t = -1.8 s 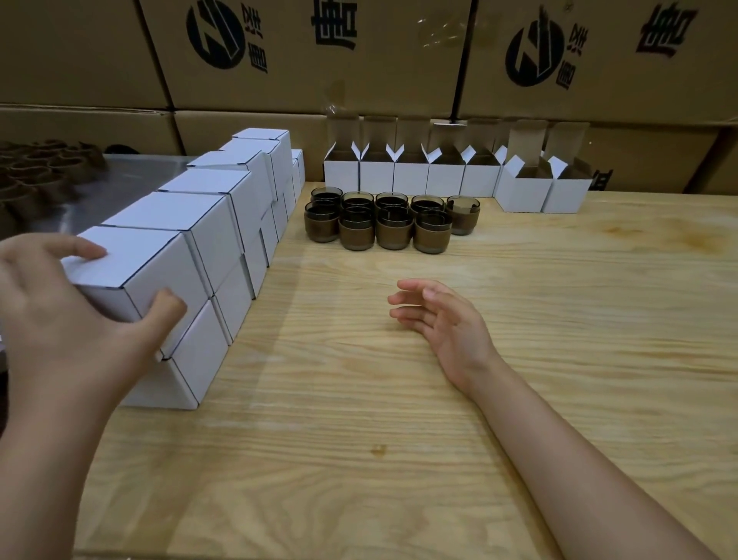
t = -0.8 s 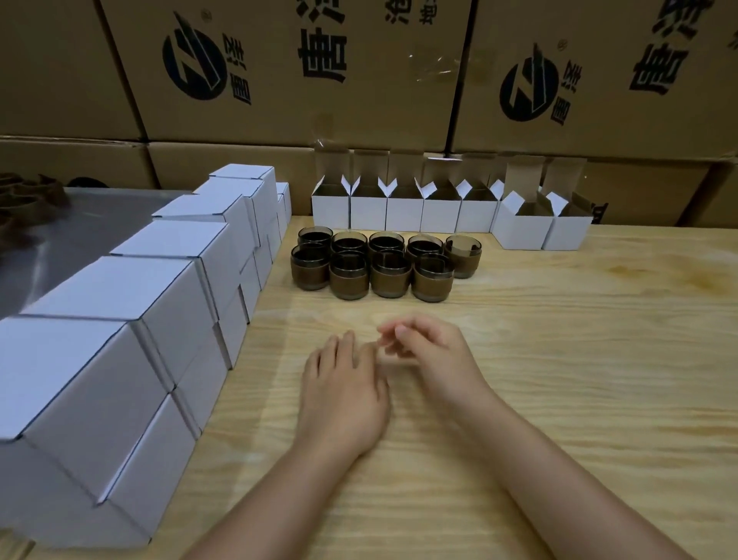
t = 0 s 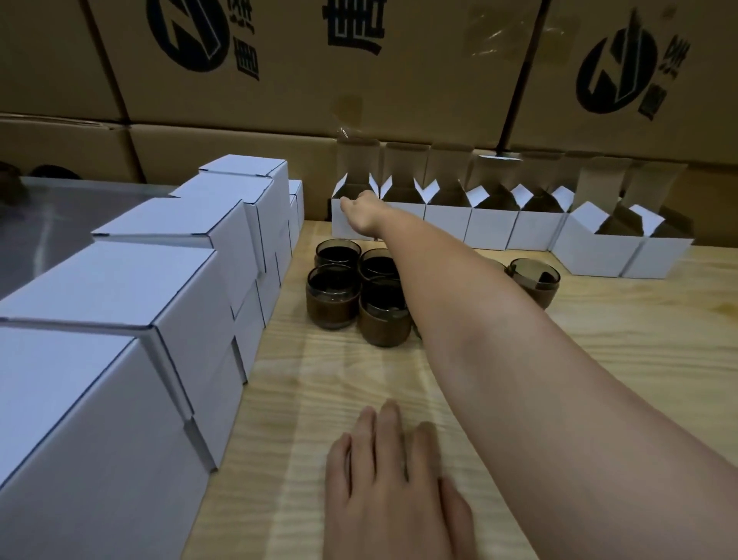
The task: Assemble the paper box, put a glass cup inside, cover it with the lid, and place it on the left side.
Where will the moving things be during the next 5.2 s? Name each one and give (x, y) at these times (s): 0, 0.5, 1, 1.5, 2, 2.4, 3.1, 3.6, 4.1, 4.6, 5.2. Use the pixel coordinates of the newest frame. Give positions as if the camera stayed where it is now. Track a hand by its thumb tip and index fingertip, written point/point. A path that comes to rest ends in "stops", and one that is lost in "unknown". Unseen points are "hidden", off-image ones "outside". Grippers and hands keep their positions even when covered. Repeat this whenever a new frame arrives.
white paper box: (352, 212) (351, 147) (468, 416) (500, 476) (502, 484) (517, 489) (499, 464) (499, 469) (501, 469) (497, 469) (491, 469)
smoky glass cup with brown sleeve: (332, 297) (332, 297) (332, 297) (332, 297) (332, 297) (332, 297) (332, 297) (336, 306) (479, 267) (537, 439) (535, 449)
left hand: (435, 495)/(419, 483) (451, 476)/(433, 419) (507, 502)/(412, 376) (510, 515)/(428, 356) (520, 532)/(466, 368) (524, 531)/(471, 404) (343, 368)/(334, 315) (332, 309)/(327, 296) (471, 259)/(478, 253) (554, 454)/(533, 460) (555, 456)/(521, 471)
right hand: (345, 198)/(362, 198) (369, 147)/(371, 154) (488, 449)/(506, 453) (545, 414)/(581, 356) (577, 427)/(541, 386) (583, 421)/(544, 353) (550, 425)/(542, 360) (546, 425)/(535, 359) (554, 416)/(534, 358) (585, 387)/(527, 352) (558, 405)/(519, 348)

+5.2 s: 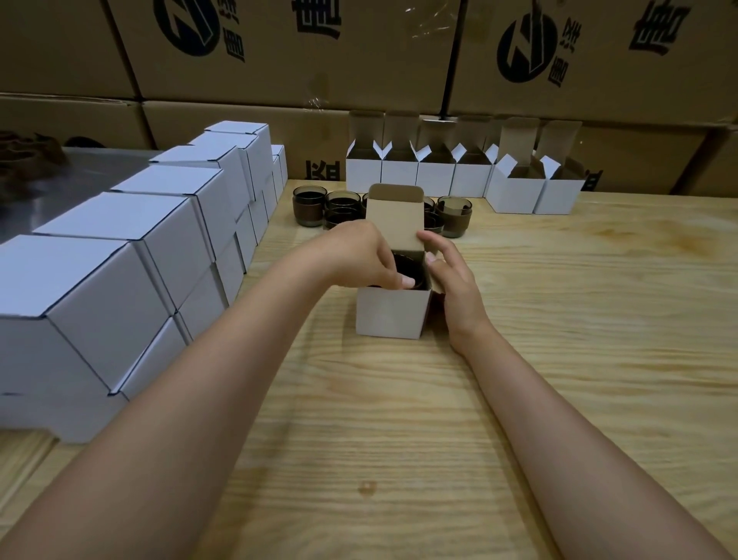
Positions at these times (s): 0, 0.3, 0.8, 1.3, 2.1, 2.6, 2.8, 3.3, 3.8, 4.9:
white paper box: (392, 300) (392, 299) (391, 299) (392, 300) (392, 298) (391, 297) (391, 296) (392, 298) (391, 294) (230, 99)
left hand: (418, 278)/(398, 285) (410, 253)/(398, 269) (373, 258)/(379, 241) (373, 261)/(377, 242) (360, 250)/(379, 247) (354, 244)/(378, 248) (375, 245)/(377, 250) (381, 282)/(376, 260) (374, 261)/(371, 243) unknown
right hand: (424, 255)/(412, 232) (427, 253)/(412, 232) (444, 240)/(423, 223) (410, 260)/(410, 231) (401, 276)/(405, 259) (396, 274)/(401, 263) (397, 272)/(401, 261) (410, 284)/(395, 282) (391, 327)/(394, 256) (232, 116)/(258, 88)

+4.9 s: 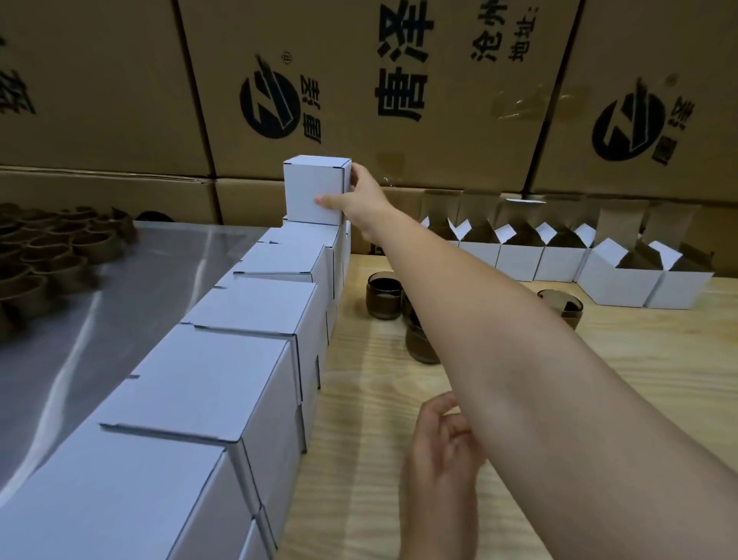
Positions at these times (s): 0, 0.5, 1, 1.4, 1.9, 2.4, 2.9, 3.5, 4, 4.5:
white paper box: (429, 231) (429, 231) (429, 231) (431, 250) (426, 248) (485, 303) (477, 408) (485, 427) (477, 420) (487, 435)
right hand: (314, 205)/(339, 173) (416, 228)/(458, 198) (558, 350)/(557, 339) (443, 227)/(446, 240) (426, 237)/(435, 250) (545, 328)/(539, 333) (548, 479)/(533, 465) (609, 436)/(569, 405) (580, 435)/(557, 384) (585, 437)/(553, 373)

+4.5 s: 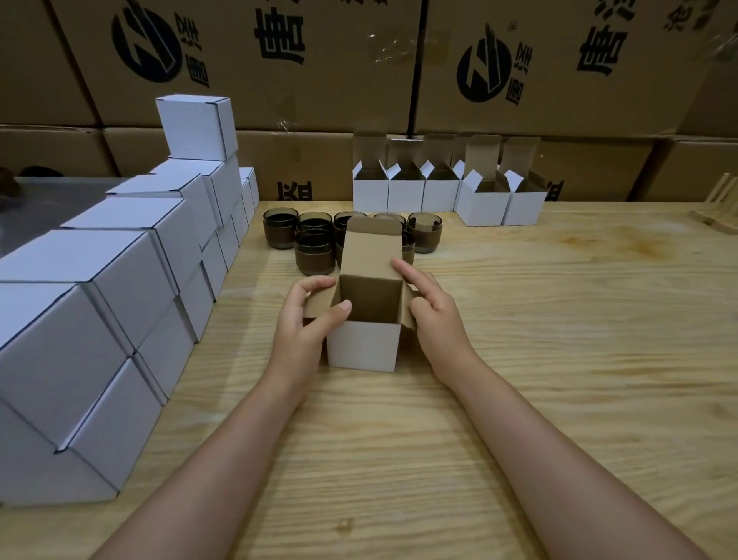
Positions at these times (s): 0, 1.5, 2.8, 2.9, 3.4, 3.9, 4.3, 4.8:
smoky glass cup with brown sleeve: (407, 248) (407, 267) (354, 301) stops
left hand: (350, 305)/(339, 281) (354, 323)/(321, 260) (365, 332)/(331, 260) (367, 331)/(330, 261) (365, 327)/(327, 261) (365, 325)/(302, 250) (363, 319)/(322, 273) (360, 316)/(339, 282)
right hand: (412, 302)/(389, 259) (395, 276)/(420, 239) (343, 309)/(345, 274) (345, 310)/(345, 276) (372, 237)/(360, 238) (368, 254)/(361, 243) (366, 267)/(356, 251) (375, 236)/(360, 245)

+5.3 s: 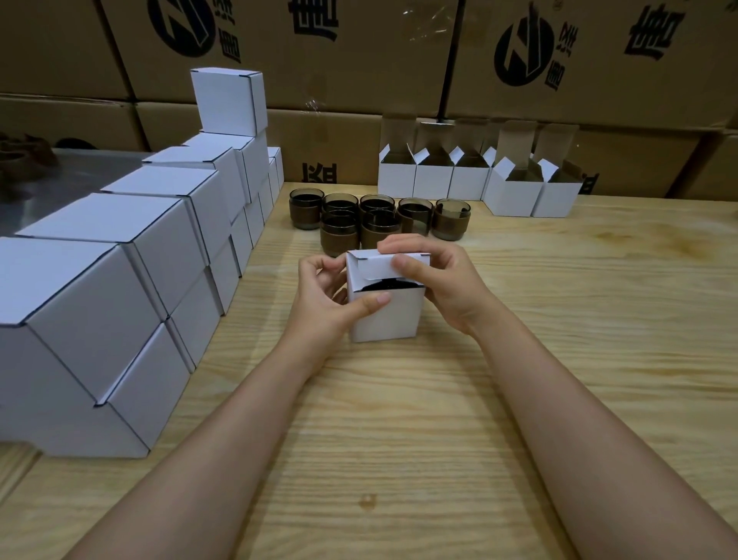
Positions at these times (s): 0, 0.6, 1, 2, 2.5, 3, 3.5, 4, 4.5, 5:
white paper box: (385, 298) (384, 297) (379, 285) (204, 105) (210, 108) stops
white paper box: (397, 174) (397, 174) (397, 174) (397, 174) (397, 174) (397, 174) (394, 169) (392, 160) (391, 209) (385, 287)
left hand: (384, 301)/(339, 268) (385, 301)/(345, 260) (379, 281)/(346, 234) (338, 258)/(313, 236) (348, 260)/(338, 249) (355, 279)/(365, 270) (356, 292)/(368, 282) (357, 297)/(367, 288) (399, 305)/(345, 238) (385, 306)/(353, 234)
right hand: (388, 261)/(381, 252) (396, 272)/(376, 277) (392, 305)/(384, 253) (211, 110)/(244, 93) (275, 103)/(311, 97) (438, 245)/(438, 231) (390, 140)/(396, 164) (393, 161)/(392, 171) (412, 203)/(408, 215) (401, 266)/(400, 257)

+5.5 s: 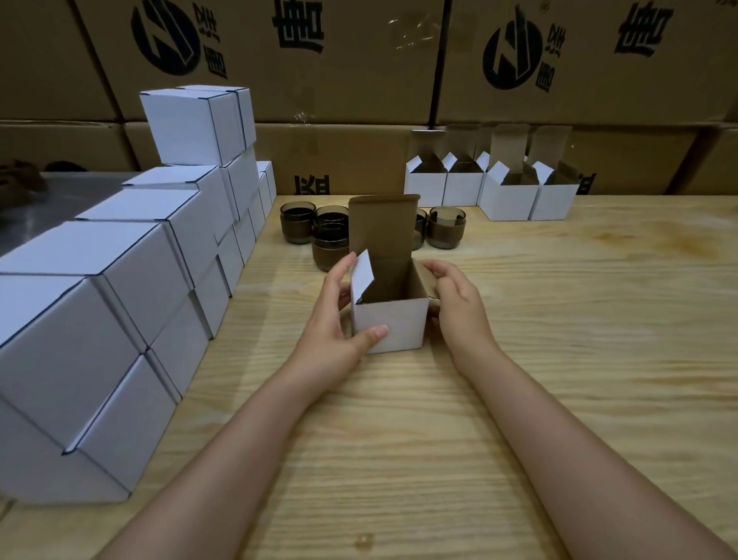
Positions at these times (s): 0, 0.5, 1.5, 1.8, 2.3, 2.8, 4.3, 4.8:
white paper box: (387, 309) (380, 317) (390, 326) stops
smoky glass cup with brown sleeve: (445, 227) (445, 227) (445, 227) (445, 227) (444, 234) (420, 211) (379, 296) (379, 296)
left hand: (386, 326)/(356, 252) (318, 276)/(323, 255) (392, 318)/(353, 256) (392, 317)/(348, 254) (388, 321)/(348, 253) (391, 319)/(350, 251) (391, 321)/(350, 251) (389, 316)/(327, 264)
right hand: (436, 277)/(414, 261) (426, 280)/(417, 246) (449, 250)/(435, 235) (446, 229)/(462, 205) (438, 221)/(446, 227) (426, 187)/(433, 199) (451, 265)/(443, 242) (400, 276)/(390, 249)

